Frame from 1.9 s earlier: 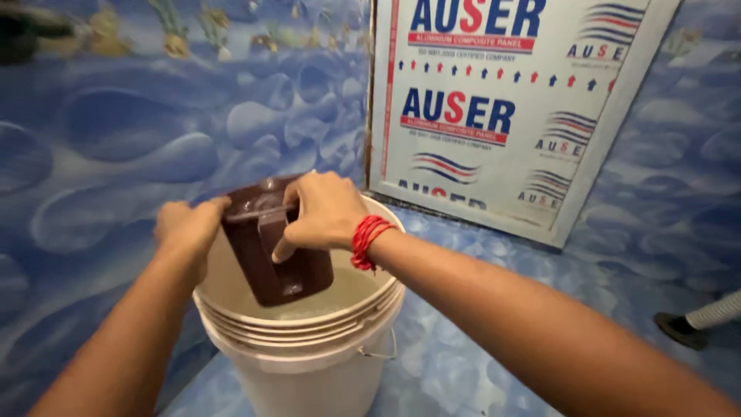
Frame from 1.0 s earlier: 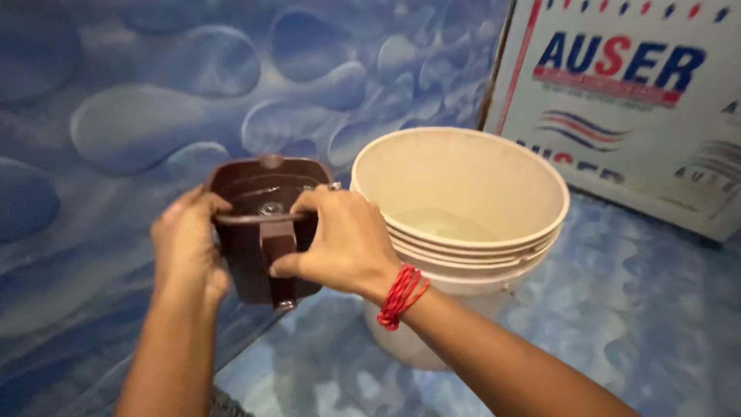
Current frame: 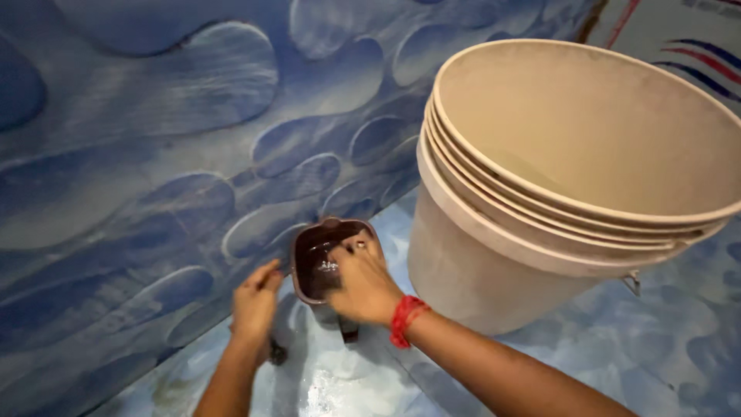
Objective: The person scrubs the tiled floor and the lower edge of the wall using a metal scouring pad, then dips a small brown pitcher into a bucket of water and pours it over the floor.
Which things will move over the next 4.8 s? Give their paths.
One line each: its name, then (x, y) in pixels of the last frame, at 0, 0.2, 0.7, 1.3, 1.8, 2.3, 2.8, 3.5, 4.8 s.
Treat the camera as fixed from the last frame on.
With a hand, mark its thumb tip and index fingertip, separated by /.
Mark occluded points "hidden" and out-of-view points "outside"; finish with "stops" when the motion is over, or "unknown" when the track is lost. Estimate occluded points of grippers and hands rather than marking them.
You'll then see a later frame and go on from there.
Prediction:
metal scouring pad: (273, 350) (273, 350) (273, 350) (273, 350) (273, 350) (273, 350) (224, 353) outside outside
left hand: (276, 274)/(272, 260) (242, 273)/(242, 263) (246, 285)/(262, 275) (216, 293)/(220, 290) (227, 307)/(240, 293) (222, 312)/(224, 304) (175, 378)/(180, 348) outside/(147, 396) outside
right hand: (334, 299)/(334, 263) (333, 251)/(332, 250) (266, 264)/(255, 271) (337, 235)/(332, 237) (254, 256)/(239, 270) (254, 317)/(245, 299) (255, 362)/(244, 326) outside (88, 413)/(116, 390)

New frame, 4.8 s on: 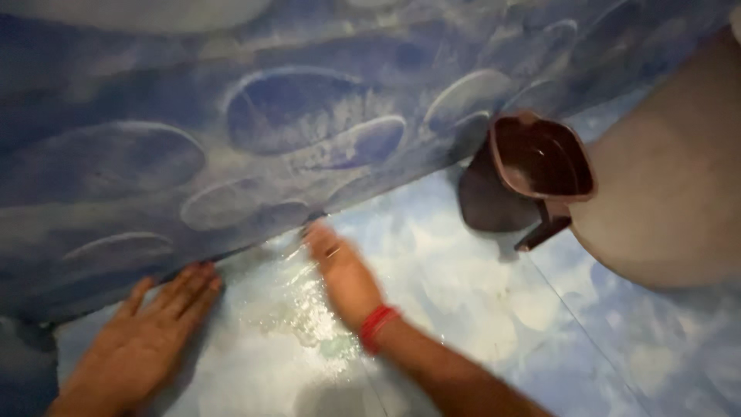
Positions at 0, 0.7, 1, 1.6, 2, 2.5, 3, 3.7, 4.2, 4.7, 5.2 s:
metal scouring pad: (314, 227) (361, 214) (205, 307) (194, 324) (166, 330) (113, 332) (100, 350) (184, 300) (291, 240) (308, 280) (406, 270)
left hand: (179, 323)/(215, 279) (165, 317)/(209, 265) (134, 324)/(175, 274) (74, 348)/(114, 298) (87, 337)/(117, 293) (74, 332)/(111, 294) (80, 325)/(110, 286) (76, 335)/(119, 288) (144, 317)/(156, 283) (253, 307)/(250, 284) (422, 189)/(405, 204)
right hand: (321, 236)/(320, 228) (352, 259)/(343, 218) (236, 303)/(232, 283) (213, 330)/(213, 313) (166, 338)/(167, 332) (112, 356)/(110, 349) (96, 387)/(96, 378) (197, 314)/(180, 308) (282, 270)/(279, 260) (332, 308)/(311, 289) (419, 291)/(398, 263)

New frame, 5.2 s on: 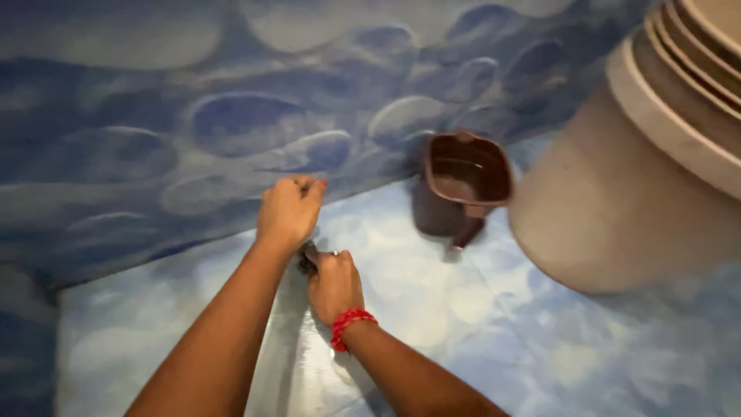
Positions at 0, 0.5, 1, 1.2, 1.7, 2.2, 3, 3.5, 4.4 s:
small brown plastic pitcher: (461, 185) (439, 188) (389, 196) (385, 199) (373, 191) (373, 191) (373, 191) (373, 191) (443, 177)
metal scouring pad: (308, 258) (397, 262) (434, 263) (453, 227) (458, 245) (467, 235) (480, 221) (475, 225) (499, 244)
left hand: (321, 189)/(312, 203) (416, 192)/(407, 212) (352, 195)/(353, 205) (344, 190)/(333, 198) (462, 217)/(473, 189) (439, 193)/(418, 176) (428, 233)/(434, 210) (456, 220)/(477, 188) (476, 212)/(472, 202)
right hand: (324, 280)/(309, 255) (397, 277)/(387, 264) (439, 269)/(431, 253) (456, 238)/(447, 228) (459, 256)/(452, 244) (440, 211)/(431, 207) (483, 239)/(482, 215) (480, 248)/(478, 227) (501, 284)/(493, 248)

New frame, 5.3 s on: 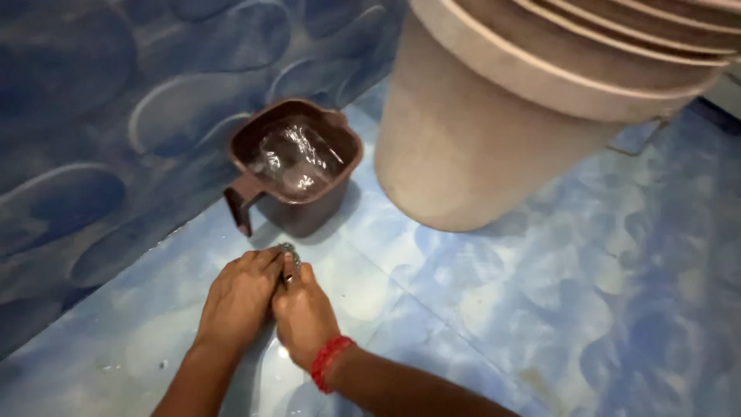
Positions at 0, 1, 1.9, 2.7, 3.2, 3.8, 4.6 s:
metal scouring pad: (287, 259) (133, 236) (145, 295) outside outside outside outside
left hand: (272, 284)/(282, 256) outside outside outside outside outside outside
right hand: (294, 308)/(285, 285) (137, 264)/(127, 261) (150, 309)/(170, 324) outside outside outside outside

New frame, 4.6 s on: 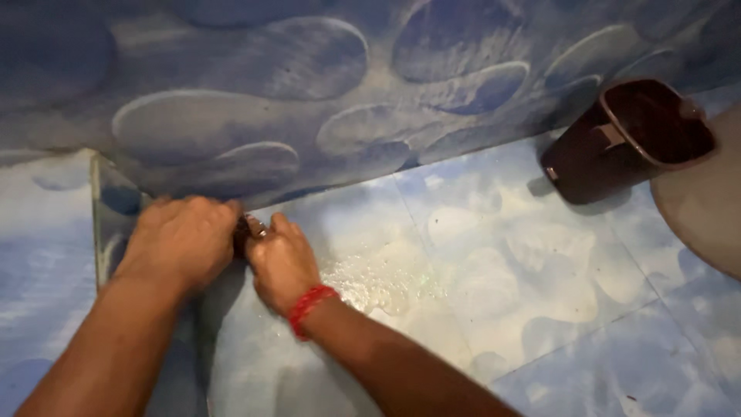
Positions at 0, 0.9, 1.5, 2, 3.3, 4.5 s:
metal scouring pad: (244, 232) (209, 302) (276, 291) (288, 290) (255, 372) (351, 316)
left hand: (221, 234)/(229, 226) (211, 242)/(224, 223) (250, 267)/(248, 223) (251, 282)/(245, 238) (233, 306)/(231, 258) (297, 309)/(281, 263)
right hand: (268, 272)/(255, 255) (212, 341)/(209, 335) (309, 330)/(291, 297) (317, 318)/(303, 294) outside/(261, 393) (373, 351)/(363, 304)

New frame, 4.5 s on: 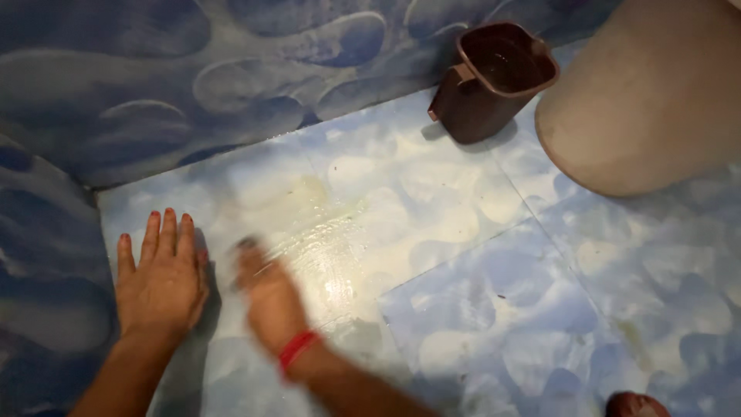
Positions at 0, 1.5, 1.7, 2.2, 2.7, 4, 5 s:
metal scouring pad: (247, 255) (394, 202) (348, 238) (385, 210) (433, 202) (505, 166) (373, 234)
left hand: (200, 254)/(182, 215) (326, 231)/(309, 199) (328, 223)/(309, 190) (343, 213)/(322, 181) (415, 202)/(399, 174) (456, 184)/(447, 152) (338, 223)/(326, 180)
right hand: (273, 286)/(257, 243) (404, 231)/(387, 207) (374, 258)/(361, 233) (400, 234)/(389, 223) (459, 225)/(449, 205) (516, 187)/(507, 175) (395, 241)/(383, 239)

